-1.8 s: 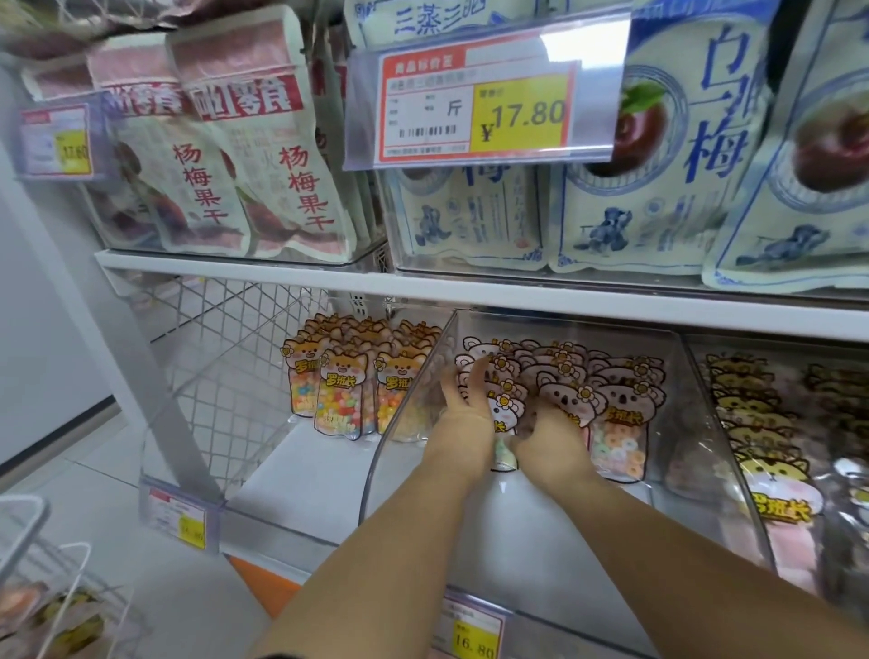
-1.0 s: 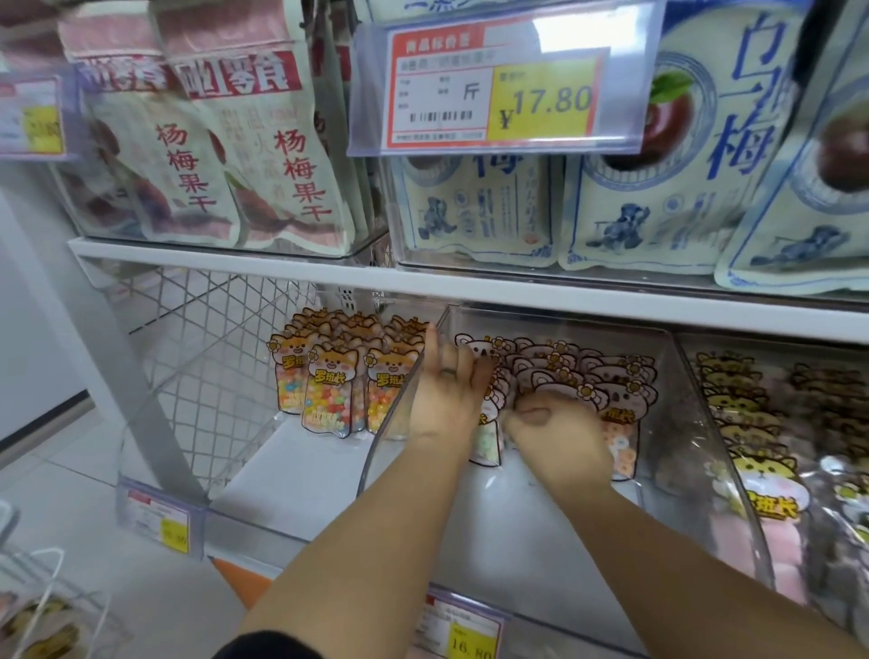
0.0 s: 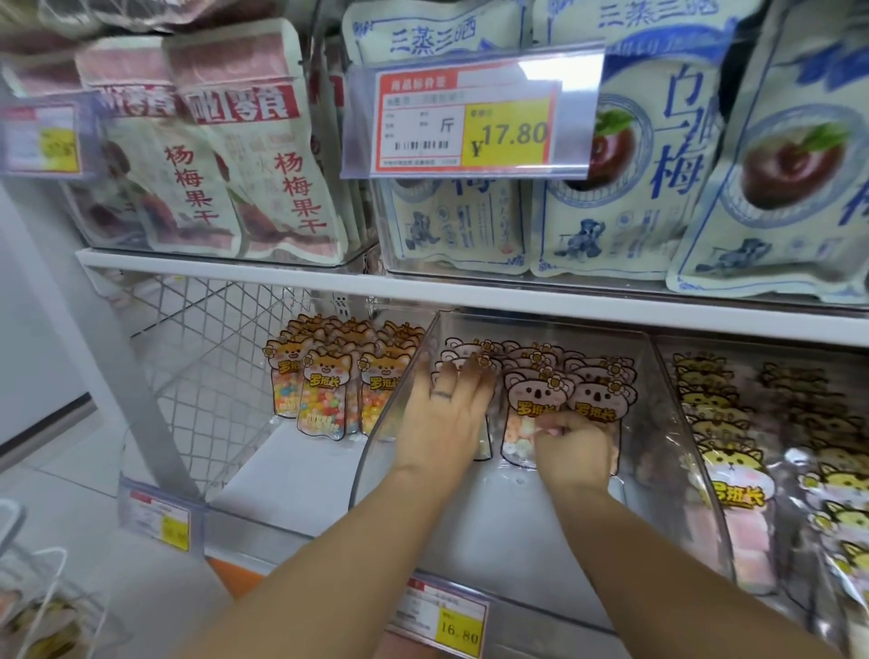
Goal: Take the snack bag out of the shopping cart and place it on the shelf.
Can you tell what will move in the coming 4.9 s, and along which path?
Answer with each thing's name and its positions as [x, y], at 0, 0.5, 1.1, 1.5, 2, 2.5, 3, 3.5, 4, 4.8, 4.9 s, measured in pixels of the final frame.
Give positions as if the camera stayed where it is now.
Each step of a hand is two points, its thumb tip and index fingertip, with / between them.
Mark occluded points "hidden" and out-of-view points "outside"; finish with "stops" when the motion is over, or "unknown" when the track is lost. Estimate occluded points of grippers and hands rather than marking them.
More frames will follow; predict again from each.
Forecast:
koala bag of green candy: [481, 424] [465, 414] [464, 426] stops
left hand: [468, 416]/[479, 371] [450, 469]/[491, 418] [450, 478]/[461, 430] outside outside unknown
right hand: [541, 436]/[535, 414] [540, 438]/[530, 412] [488, 434]/[479, 427] outside outside outside outside outside outside outside outside/[116, 430]

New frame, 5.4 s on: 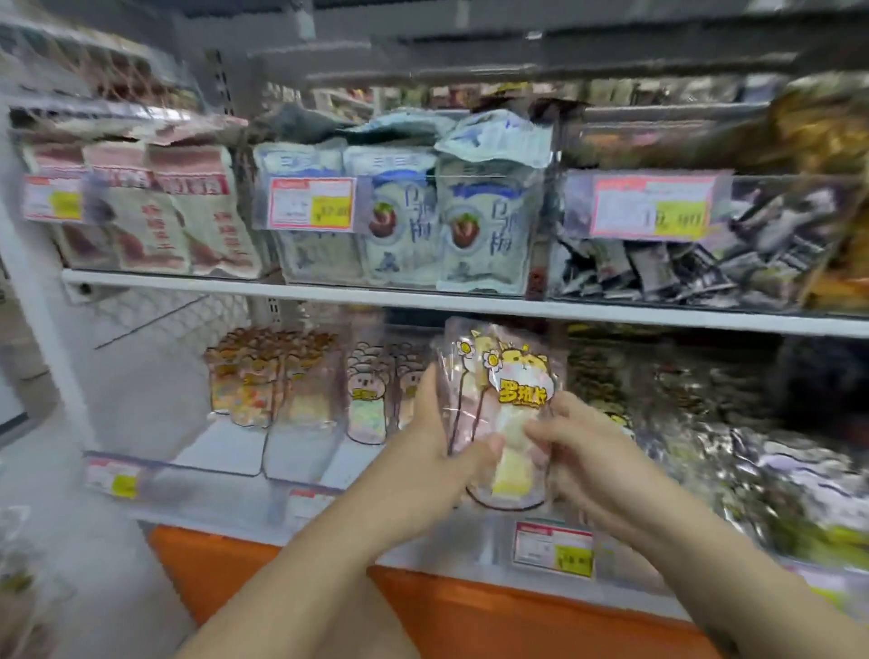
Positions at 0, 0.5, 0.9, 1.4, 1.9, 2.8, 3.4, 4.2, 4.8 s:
yellow and white marshmallow bag: [516, 428] [583, 462] [551, 484] [549, 481] [547, 479] [546, 496] hidden hidden hidden
left hand: [498, 431]/[452, 356] [571, 458]/[552, 357] [517, 461]/[528, 406] [526, 458]/[542, 387] [526, 455]/[546, 386] [365, 449]/[369, 399] outside outside outside
right hand: [514, 437]/[518, 420] [584, 497]/[577, 439] [551, 522]/[566, 459] [556, 492]/[573, 425] [554, 503]/[544, 506] [418, 438]/[401, 423] outside outside outside

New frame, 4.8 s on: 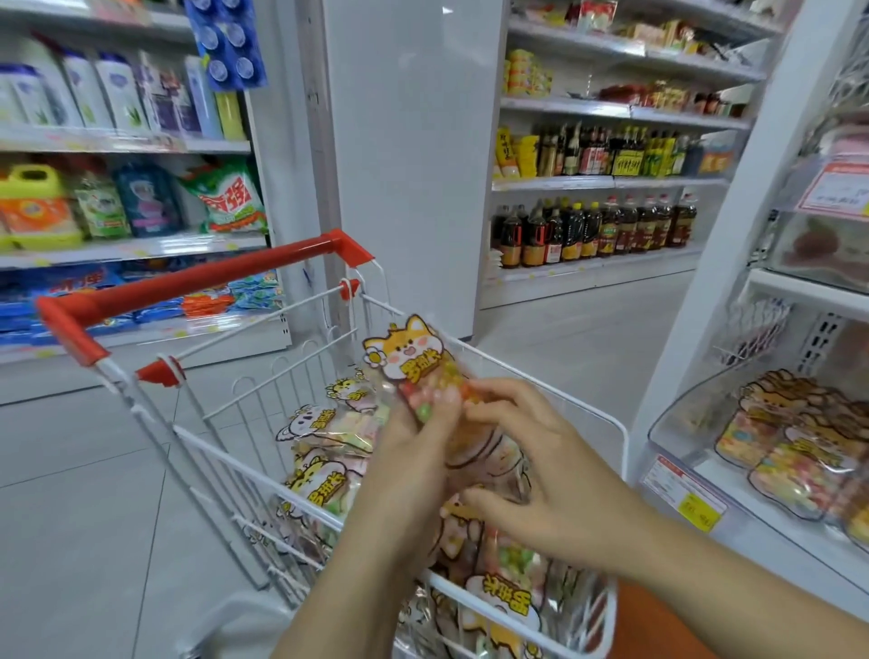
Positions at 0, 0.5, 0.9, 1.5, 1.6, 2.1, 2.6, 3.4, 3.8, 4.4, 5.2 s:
pair of fox candy bags: [432, 387] [384, 378] [378, 379] [377, 378] [376, 376] [379, 377] [380, 376] [388, 377] [412, 398] [463, 390] outside
bunch of fox candy bags: [511, 577] [511, 577] [498, 463] [514, 575] [510, 545] [498, 528] [515, 537] [532, 434] [547, 414] [573, 396] outside
left hand: [453, 385]/[463, 371] [396, 385]/[365, 343] [385, 379]/[313, 327] [381, 379]/[311, 327] [377, 379]/[316, 327] [381, 382]/[320, 328] [382, 382]/[317, 328] [392, 382]/[328, 325] [404, 395]/[352, 342] [532, 391]/[436, 354] outside
right hand: [461, 490]/[448, 431] [462, 486]/[481, 423] [531, 537]/[488, 410] [532, 600]/[507, 536] [529, 551]/[517, 517] [519, 499]/[434, 459] [514, 497]/[466, 480] [561, 443]/[558, 422] [539, 417]/[520, 403] [558, 404]/[552, 372] outside/[843, 521]

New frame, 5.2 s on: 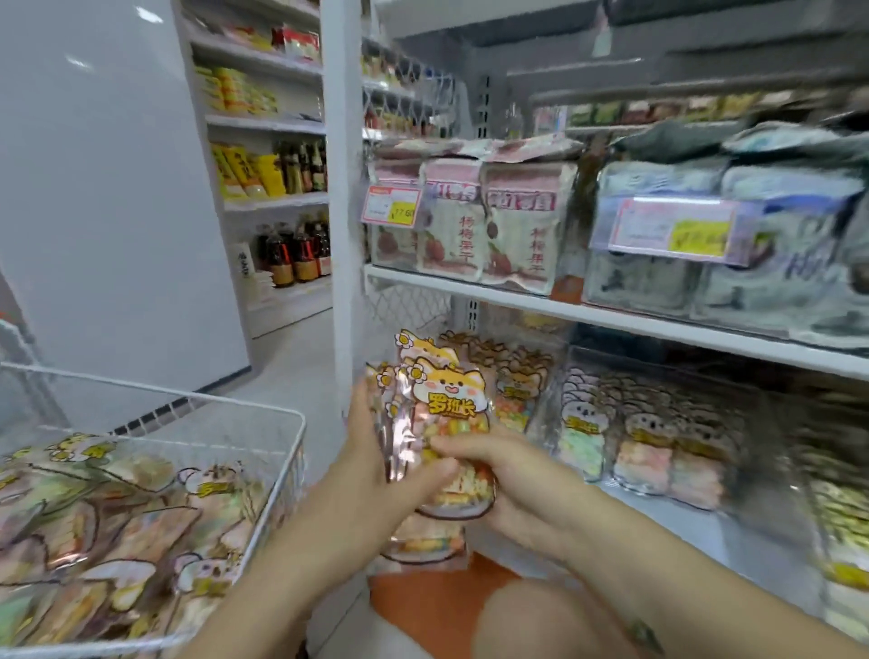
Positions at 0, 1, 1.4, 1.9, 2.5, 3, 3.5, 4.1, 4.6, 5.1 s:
bunch of fox candy bags: [449, 438] [493, 437] [505, 435] [509, 430] [504, 434] [489, 444] stops
fox candy bag: hidden hidden hidden hidden hidden [151, 551] [151, 551] [158, 531] outside outside
fox candy bag: hidden hidden hidden hidden hidden hidden hidden outside outside [13, 543]
left hand: [458, 458]/[392, 360] [483, 460]/[477, 397] [498, 462]/[488, 412] [513, 470]/[479, 400] [500, 466]/[475, 401] [458, 423]/[445, 380] [67, 497]/[52, 447] outside outside outside
right hand: [421, 458]/[416, 430] [498, 415]/[505, 379] [497, 408]/[504, 384] [523, 397]/[501, 403] [513, 397]/[505, 408] [450, 413]/[443, 411] [203, 518]/[188, 511] [180, 505]/[147, 525] outside [11, 509]/[2, 508]

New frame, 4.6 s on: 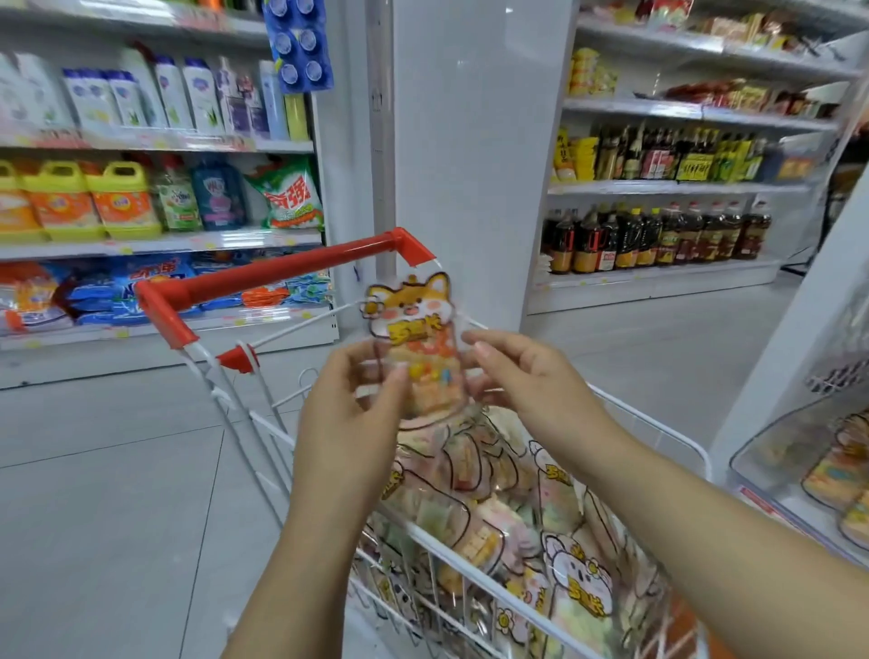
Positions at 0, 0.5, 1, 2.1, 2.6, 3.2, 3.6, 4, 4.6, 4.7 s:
fox candy bag: [418, 351] [336, 349] [401, 359] [415, 380] [331, 364] [324, 365] [331, 366] [517, 378] outside hidden
koala bag of pastel candy: [432, 438] [407, 428] [539, 460] stops
fox candy bag: [464, 462] [464, 466] [463, 468] [456, 371] [364, 341] [354, 341] [363, 345] [568, 404] outside hidden
fox candy bag: hidden hidden hidden hidden hidden [457, 455] [504, 333] [607, 383] outside outside
left hand: [402, 365]/[395, 350] [309, 349]/[303, 330] [385, 365]/[385, 343] [452, 381]/[416, 343] [375, 354]/[299, 309] [367, 355]/[293, 313] [373, 353]/[304, 310] [552, 361]/[492, 334] outside outside
right hand: [474, 356]/[454, 343] [434, 423]/[423, 417] [474, 492]/[479, 473] [491, 390]/[503, 379] [446, 478]/[447, 425] [445, 463]/[457, 421] [514, 351]/[523, 323] [611, 416]/[648, 368] outside outside

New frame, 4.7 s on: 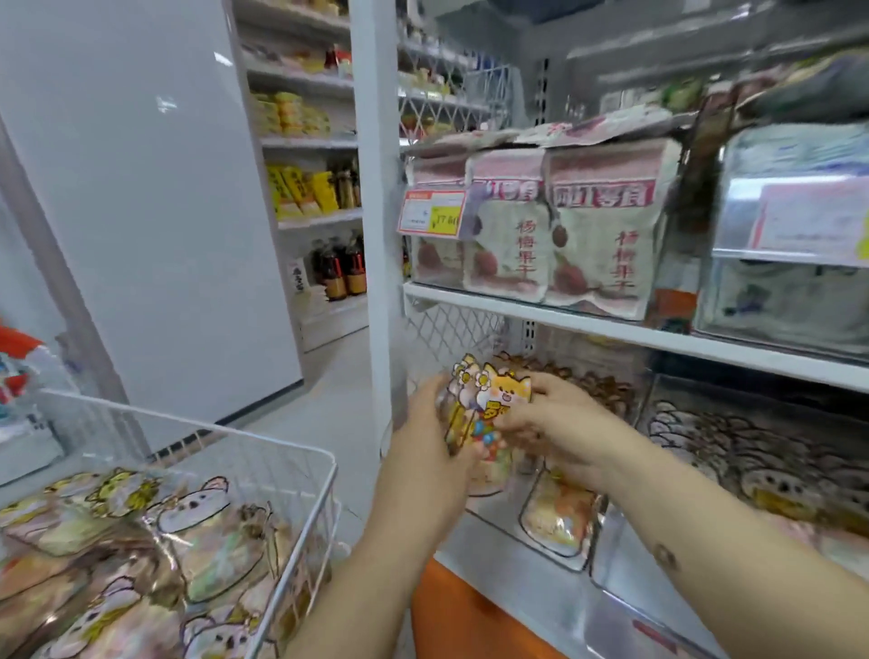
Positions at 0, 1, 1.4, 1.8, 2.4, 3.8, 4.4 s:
bunch of fox candy bags: [561, 511] [561, 511] [561, 511] [561, 511] [561, 511] [564, 483] [565, 487]
fox candy bag: [489, 428] [481, 407] [489, 418] [493, 431] [515, 446] [529, 438] [532, 438]
left hand: [478, 448]/[455, 372] [488, 434]/[461, 394] [476, 444]/[469, 395] [481, 431]/[471, 403] [524, 482]/[488, 402] [561, 486]/[507, 398] [550, 483]/[515, 391]
right hand: [485, 434]/[491, 396] [524, 435]/[496, 385] [533, 423]/[493, 362] [542, 404]/[524, 385] [539, 452]/[548, 416] [570, 438]/[556, 406] [567, 479]/[551, 464]

